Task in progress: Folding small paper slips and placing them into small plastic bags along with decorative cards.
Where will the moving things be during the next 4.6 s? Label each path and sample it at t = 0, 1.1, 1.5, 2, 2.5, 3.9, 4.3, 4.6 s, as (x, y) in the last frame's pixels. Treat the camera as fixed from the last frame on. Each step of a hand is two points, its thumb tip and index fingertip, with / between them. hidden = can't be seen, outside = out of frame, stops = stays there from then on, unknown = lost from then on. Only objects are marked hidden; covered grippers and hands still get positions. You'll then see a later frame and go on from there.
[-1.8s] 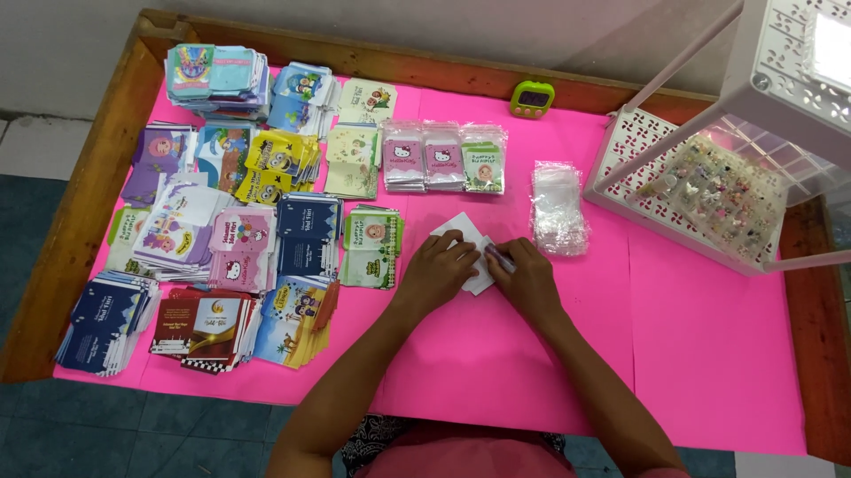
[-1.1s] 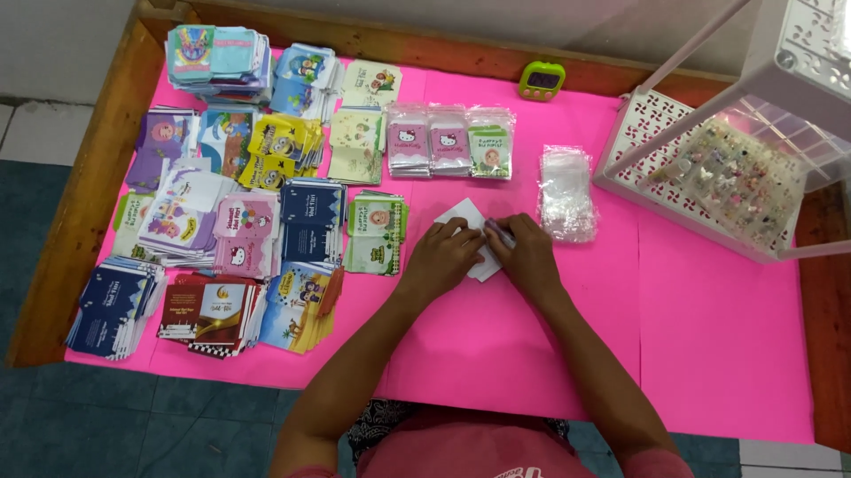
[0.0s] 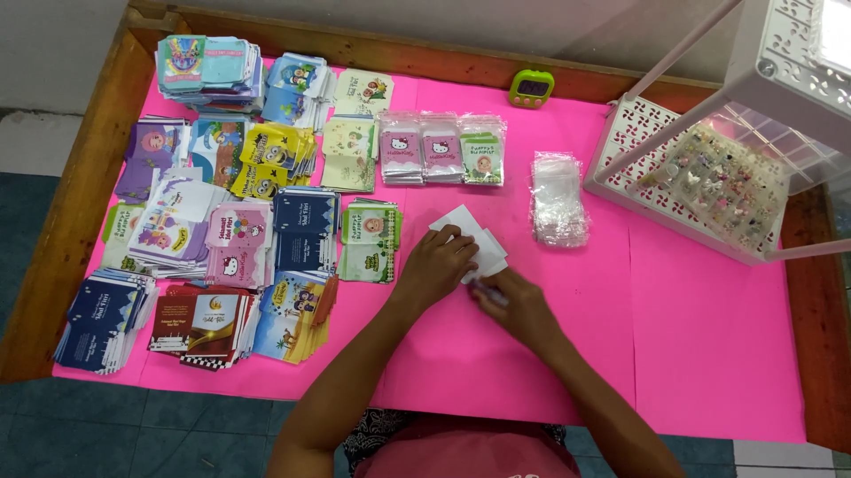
small purple lighter-like creasing tool: (491, 293) (501, 252) (482, 295) (485, 297) (492, 240) (496, 278) (513, 275) (619, 225)
left hand: (473, 263)/(475, 250) (473, 263)/(474, 252) (471, 261)/(476, 250) (470, 259)/(475, 253) (470, 257)/(472, 254) (469, 258)/(473, 255) (466, 263)/(483, 256) (479, 274)/(491, 256)
right hand: (476, 292)/(482, 283) (487, 251)/(498, 244) (467, 293)/(476, 287) (471, 297)/(477, 288) (479, 238)/(490, 234) (488, 280)/(497, 273) (505, 279)/(508, 266) (604, 226)/(622, 216)

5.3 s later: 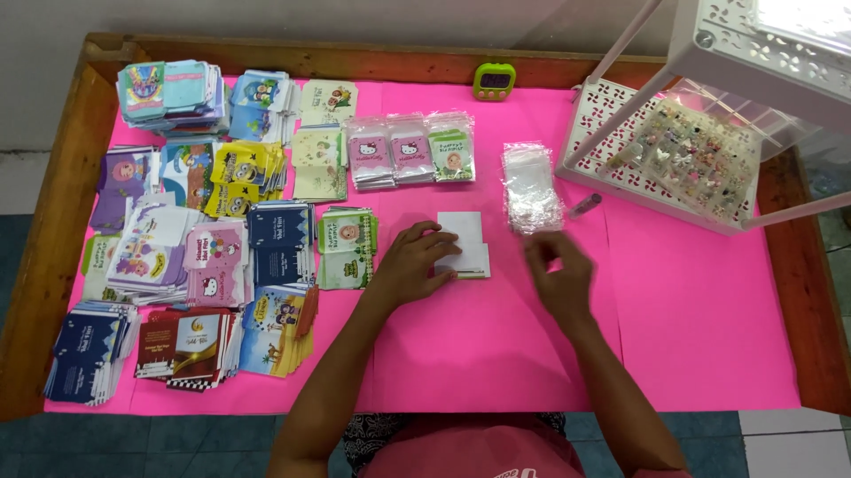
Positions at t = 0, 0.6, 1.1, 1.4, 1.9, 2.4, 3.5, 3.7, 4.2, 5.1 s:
green and white printed paper envelope: (461, 246) (461, 241) (462, 244) (462, 245) (461, 243) (463, 245) (458, 262) (458, 266) stops
left hand: (453, 275)/(456, 252) (442, 277)/(457, 252) (439, 279)/(457, 253) (437, 279)/(458, 253) (438, 278)/(458, 249) (440, 280)/(461, 253) (452, 258)/(455, 231) (453, 256)/(460, 240) (453, 258)/(459, 251) (453, 256)/(459, 247)
right hand: (524, 243)/(529, 242) (453, 280)/(466, 288) (481, 281)/(491, 290) (480, 274)/(491, 285) (448, 281)/(461, 292) (502, 278)/(510, 289) (483, 263)/(472, 231) (484, 267)/(477, 241) (482, 271)/(475, 249) (464, 246)/(477, 262)

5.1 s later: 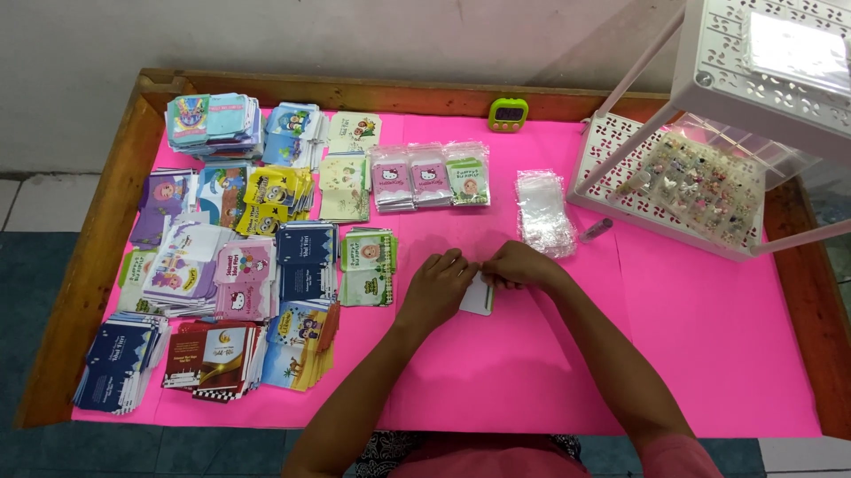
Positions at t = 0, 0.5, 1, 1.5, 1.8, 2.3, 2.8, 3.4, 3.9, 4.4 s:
green and white printed paper envelope: (473, 291) (475, 290) (478, 290) (480, 290) (480, 301) (482, 312) (489, 307) (477, 304) (467, 275) (482, 261)
left hand: (468, 278)/(473, 268) (465, 278)/(476, 272) (479, 283)/(481, 267) (478, 284)/(482, 266) (474, 276)/(479, 269) (479, 284)/(476, 282) (484, 284)/(486, 279) (478, 265)/(477, 269) (447, 241)/(450, 253) (460, 258)/(458, 242)
right hand: (478, 269)/(490, 285) (491, 269)/(500, 283) (494, 279)/(496, 265) (493, 284)/(496, 269) (494, 278)/(497, 272) (493, 270)/(492, 273) (500, 265)/(499, 267) (493, 270)/(492, 270) (494, 274)/(486, 263) (500, 272)/(491, 269)

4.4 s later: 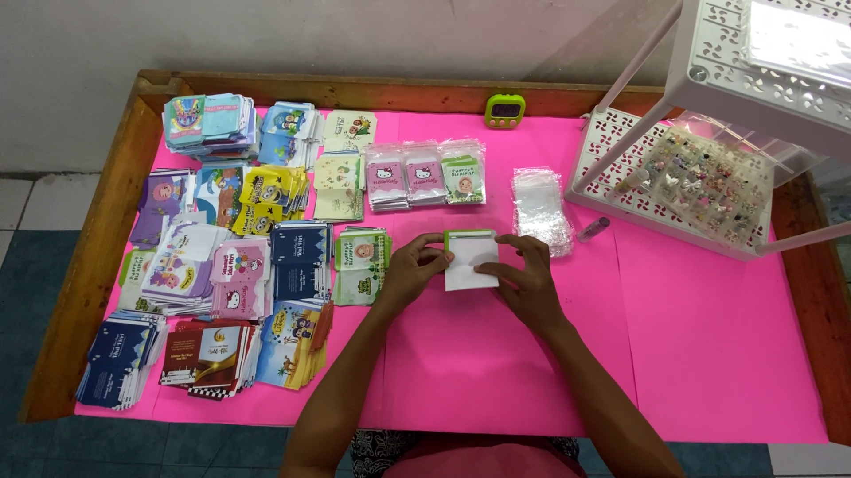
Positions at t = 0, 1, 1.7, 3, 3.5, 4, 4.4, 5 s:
green and white printed paper envelope: (471, 259) (483, 253) (490, 252) (481, 291) (479, 297) (455, 271) (473, 267) (490, 256)
left hand: (449, 256)/(449, 240) (462, 267)/(461, 249) (468, 266)/(467, 252) (464, 266)/(466, 262) (470, 271)/(469, 270) (439, 249)/(440, 248) (451, 251)/(454, 251) (468, 263)/(467, 264)
right hand: (489, 270)/(479, 267) (488, 260)/(510, 240) (475, 272)/(503, 239) (483, 280)/(477, 280) (479, 277)/(472, 284) (492, 279)/(490, 286) (479, 274)/(483, 265) (476, 275)/(492, 251)

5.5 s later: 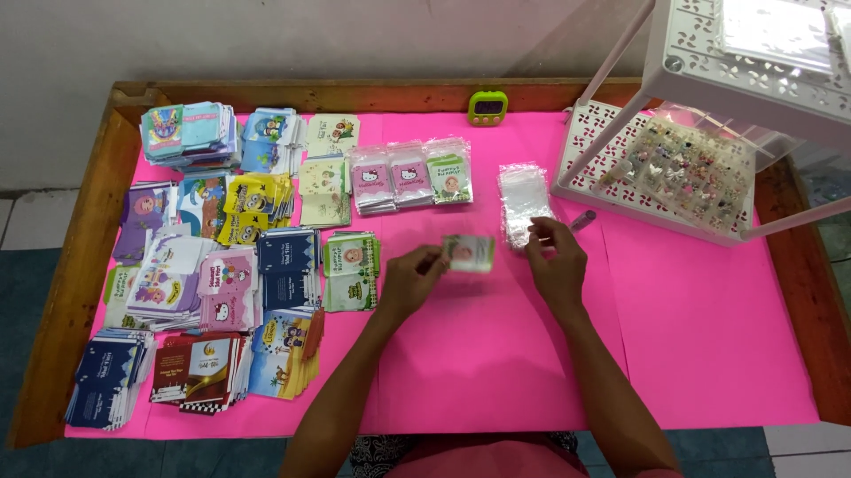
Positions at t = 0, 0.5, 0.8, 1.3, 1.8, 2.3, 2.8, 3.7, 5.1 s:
green and white printed paper envelope: (468, 254) (475, 274) (475, 273) (463, 275) (469, 279) (478, 265) (469, 271) (456, 253) (473, 246)
small clear plastic bag: hidden (526, 202) (526, 203) (454, 248) (426, 233) (427, 233) (440, 244) (463, 255) (481, 251)
left hand: (446, 262)/(444, 259) (451, 270)/(449, 251) (452, 268)/(452, 253) (455, 257)/(445, 235) (422, 237)/(416, 224) (423, 237)/(417, 225) (443, 248)/(438, 230) (467, 259)/(444, 242) (443, 249)/(444, 243)
right hand: (532, 238)/(533, 222) (511, 238)/(530, 223) (506, 239)/(531, 222) (453, 286)/(458, 253) (467, 282)/(478, 262) (480, 266)/(487, 254) (470, 272)/(480, 257) (479, 268)/(481, 262) (492, 266)/(499, 251)

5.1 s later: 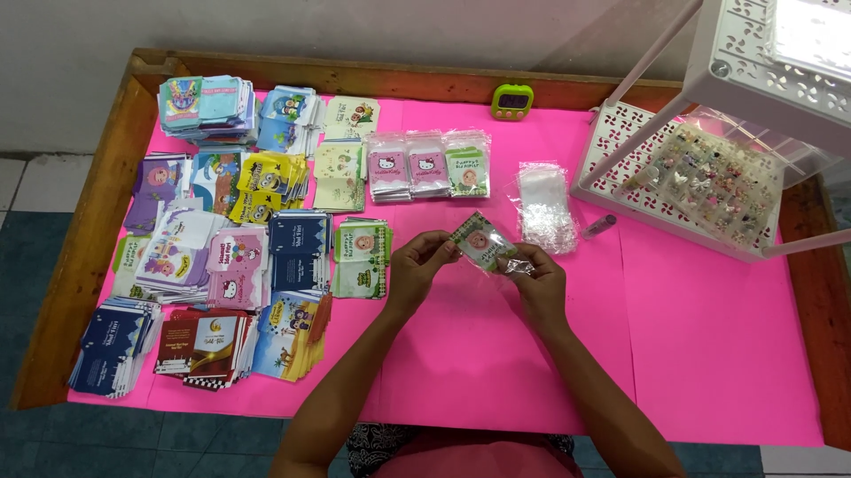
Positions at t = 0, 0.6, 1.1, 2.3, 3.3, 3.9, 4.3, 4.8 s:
green and white printed paper envelope: (483, 243) (467, 244) (482, 243) (505, 284) (462, 228) (469, 279) (461, 289) (447, 275)
small clear plastic bag: (491, 248) (479, 246) (484, 236) (509, 276) (462, 221) (466, 273) (458, 280) (442, 266)
left hand: (453, 244)/(454, 238) (444, 244)/(444, 237) (468, 255)/(464, 247) (481, 286)/(483, 287) (439, 242)/(440, 240) (481, 265)/(473, 250) (474, 267)/(471, 263) (453, 245)/(451, 244)
right hand: (500, 264)/(509, 249) (519, 245)/(513, 238) (494, 258)/(496, 253) (510, 251)/(514, 244) (500, 260)/(498, 255) (483, 272)/(476, 274) (481, 281)/(477, 290) (473, 279)/(470, 276)

